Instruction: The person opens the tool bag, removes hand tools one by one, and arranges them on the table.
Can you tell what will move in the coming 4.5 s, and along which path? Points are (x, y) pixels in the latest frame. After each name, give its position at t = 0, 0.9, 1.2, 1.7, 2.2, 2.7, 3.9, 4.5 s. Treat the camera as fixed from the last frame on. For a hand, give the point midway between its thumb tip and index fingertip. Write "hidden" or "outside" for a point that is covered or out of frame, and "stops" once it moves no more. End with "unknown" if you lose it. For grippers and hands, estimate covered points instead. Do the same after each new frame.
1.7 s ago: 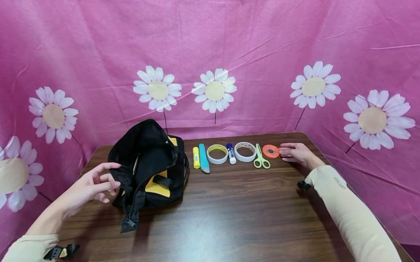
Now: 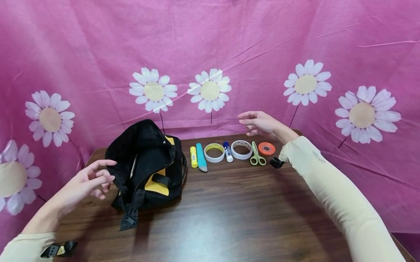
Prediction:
right hand: (244, 119) (160, 122) (139, 126) (128, 133) (129, 146) (132, 157) (137, 162) (136, 160)

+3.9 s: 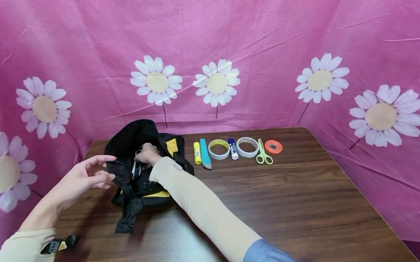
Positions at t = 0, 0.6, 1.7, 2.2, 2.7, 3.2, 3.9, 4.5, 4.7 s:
white and black utility knife: (135, 168) (135, 168) (137, 167) (139, 166) (142, 166) (140, 167) (140, 162) (148, 159) (163, 159)

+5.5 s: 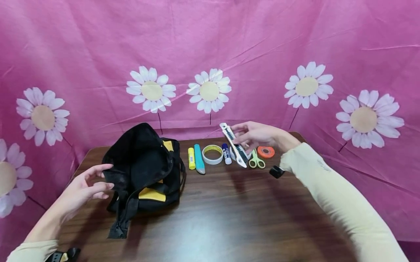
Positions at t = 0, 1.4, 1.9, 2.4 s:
white and black utility knife: (234, 145) (286, 154) (285, 156) hidden
right hand: (235, 136) (290, 148) (290, 150) unknown

